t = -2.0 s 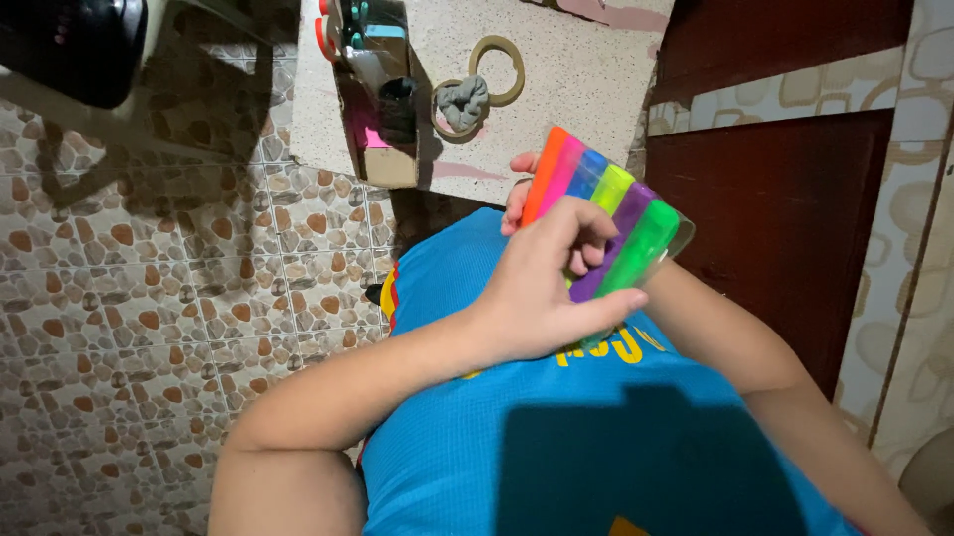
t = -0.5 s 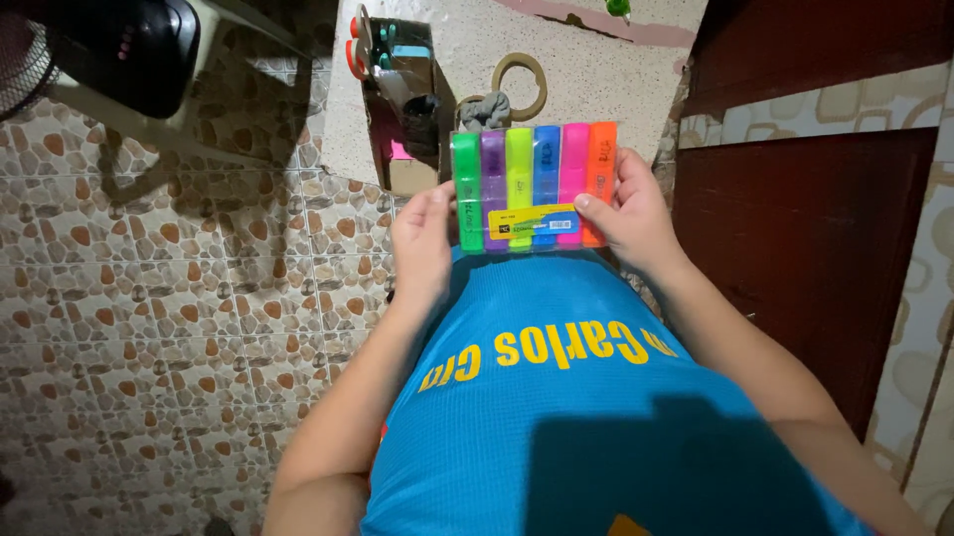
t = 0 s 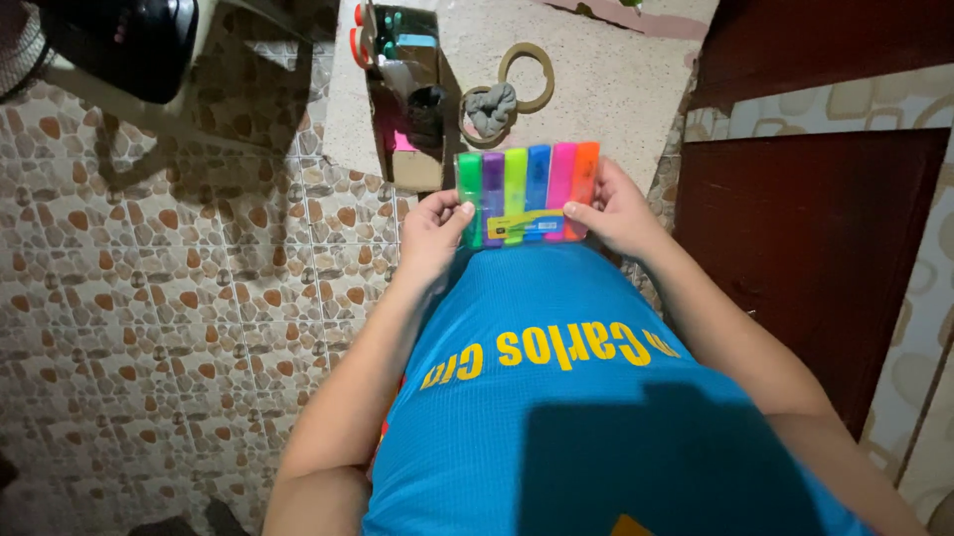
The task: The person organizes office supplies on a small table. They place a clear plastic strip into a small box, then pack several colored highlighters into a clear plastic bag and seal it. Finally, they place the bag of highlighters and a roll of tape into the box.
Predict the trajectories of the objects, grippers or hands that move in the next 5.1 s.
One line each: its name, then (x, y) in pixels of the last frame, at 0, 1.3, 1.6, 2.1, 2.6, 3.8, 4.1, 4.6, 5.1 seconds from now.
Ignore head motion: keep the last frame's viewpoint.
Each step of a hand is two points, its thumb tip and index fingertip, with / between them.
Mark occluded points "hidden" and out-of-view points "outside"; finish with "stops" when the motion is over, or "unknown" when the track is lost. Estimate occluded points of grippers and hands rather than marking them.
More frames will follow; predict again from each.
clear pack of colored highlighters: (528, 195) (376, 140) (381, 148) (381, 147) (370, 145) (362, 129) (359, 131) (363, 128) (353, 111)
left hand: (469, 207)/(471, 196) (394, 199)/(385, 191) (401, 200)/(389, 194) (398, 204)/(391, 195) (395, 200)/(382, 184) (395, 195)/(369, 178) (394, 204)/(364, 178) (384, 194)/(352, 165) (391, 187)/(347, 167)
right hand: (566, 206)/(568, 171) (375, 96)/(369, 83) (377, 109)/(374, 79) (378, 109)/(378, 77) (373, 124)/(352, 97) (386, 148)/(371, 142) (377, 152)/(368, 144) (377, 147)/(369, 138) (371, 132)/(360, 124)

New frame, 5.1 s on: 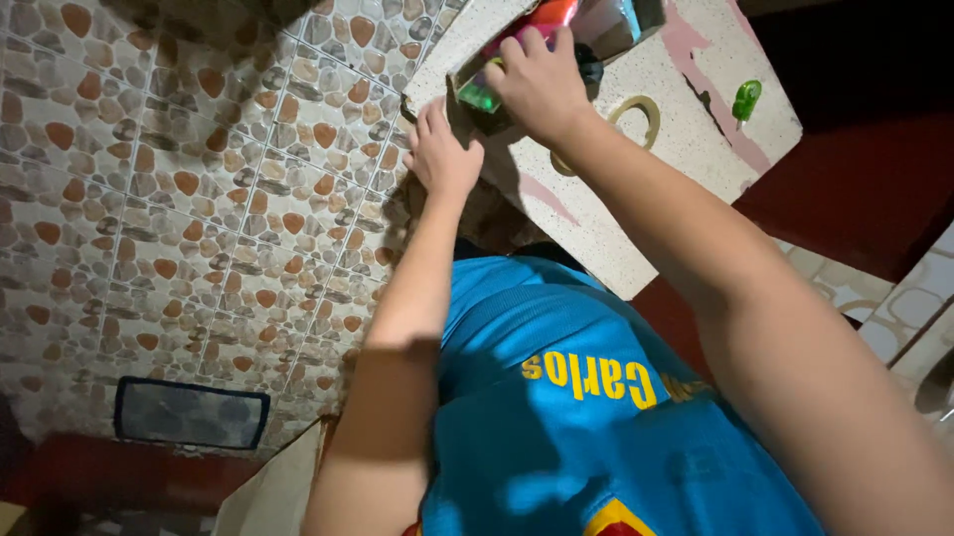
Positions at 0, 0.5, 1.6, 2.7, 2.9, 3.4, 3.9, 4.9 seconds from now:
clear pack of colored highlighters: (513, 54) (518, 60) (509, 51) (498, 81) (503, 91) (508, 84) stops
beige masking tape roll: (632, 128) (632, 128) (632, 128) (632, 128) (641, 116) (654, 137) (548, 128) (520, 86)
left hand: (476, 145)/(444, 100) (467, 97)/(472, 67) (469, 101)/(469, 64) (477, 134)/(466, 103) (487, 149)/(469, 118) (470, 157)/(443, 120) (485, 108)/(483, 66) (505, 119)/(490, 57)
right hand: (511, 84)/(504, 69) (497, 80)/(492, 68) (541, 21)/(547, 9) (644, 181)/(650, 156) (608, 169)/(619, 140) (637, 170)/(635, 174) (546, 166)/(542, 160) (535, 154)/(539, 145)

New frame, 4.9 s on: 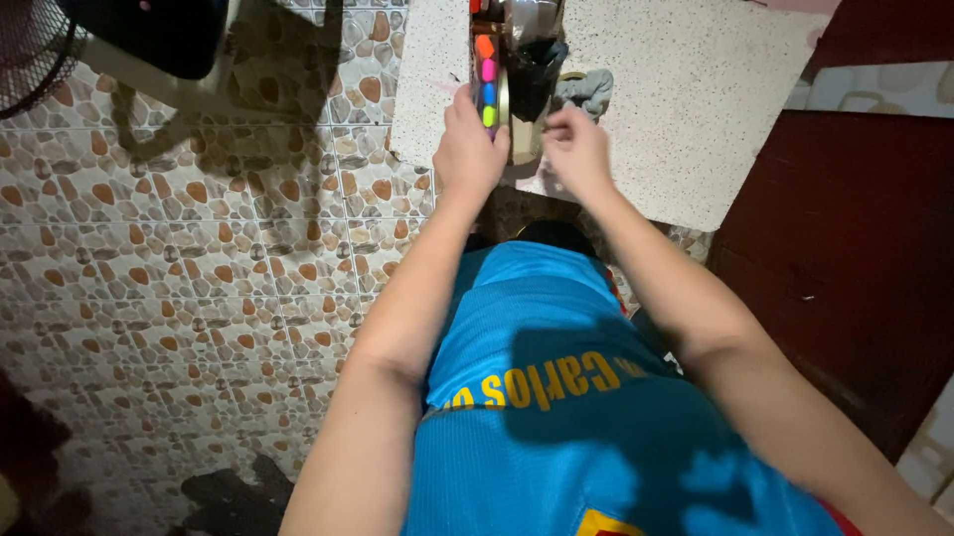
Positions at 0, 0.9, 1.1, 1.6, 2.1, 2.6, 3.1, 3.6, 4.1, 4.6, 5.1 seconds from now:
yellow tape roll with gray cloth inside: (578, 97) (579, 133) (584, 136) (517, 117) (516, 118) (517, 106) (512, 105) (529, 105) (518, 99) (502, 93) (499, 107)
green correction tape dispenser: hidden hidden hidden hidden hidden hidden hidden outside outside outside (530, 142)
left hand: (503, 131)/(463, 84) (508, 144)/(481, 87) (507, 155)/(506, 103) (495, 152)/(493, 106) (514, 160)/(512, 106) (515, 149)/(515, 94) (517, 143)/(505, 84) (531, 132)/(512, 78) (527, 129)/(511, 83) (526, 133)/(513, 101) (513, 137)/(487, 89)
right hand: (552, 141)/(553, 128) (595, 114)/(607, 107) (605, 128)/(607, 118) (513, 122)/(503, 119) (522, 136)/(542, 103) (523, 129)/(506, 117) (536, 132)/(536, 104) outside (702, 0)/outside (691, 13)/outside (525, 134)/(534, 120)

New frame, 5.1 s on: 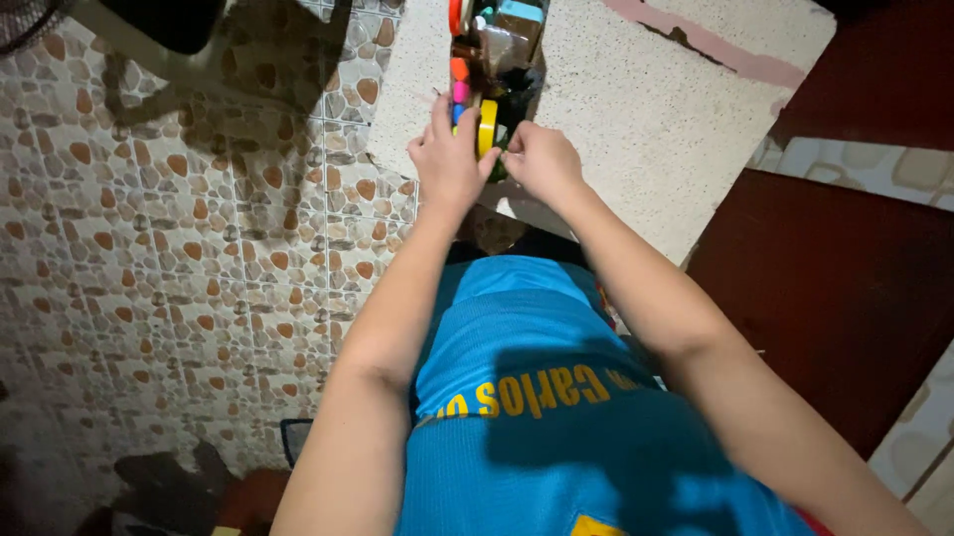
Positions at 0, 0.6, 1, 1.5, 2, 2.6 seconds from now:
clear pack of colored highlighters: (459, 110) (459, 110) (459, 110) (468, 119) (454, 145) (488, 62)
beige masking tape roll: (487, 112) (487, 112) (487, 112) (487, 154) (481, 166) (521, 106)
yellow tape roll with gray cloth inside: (486, 128) (491, 144) (503, 145) (506, 166) (508, 180) (555, 111)
green correction tape dispenser: (501, 158) (508, 162) (514, 167) (524, 176) (536, 187) (590, 145)
cardboard organizer box with stationery: (499, 77) (499, 77) (495, 73) (487, 96) (489, 84) outside
left hand: (495, 157)/(474, 107) (493, 173)/(477, 99) (449, 121)/(432, 93) (443, 98)/(480, 113) (425, 62)/(473, 50) outside
right hand: (508, 156)/(517, 144) (487, 168)/(506, 141) (513, 163)/(511, 138) (523, 198)/(514, 160) (538, 223)/(552, 167) (535, 212)/(631, 49)

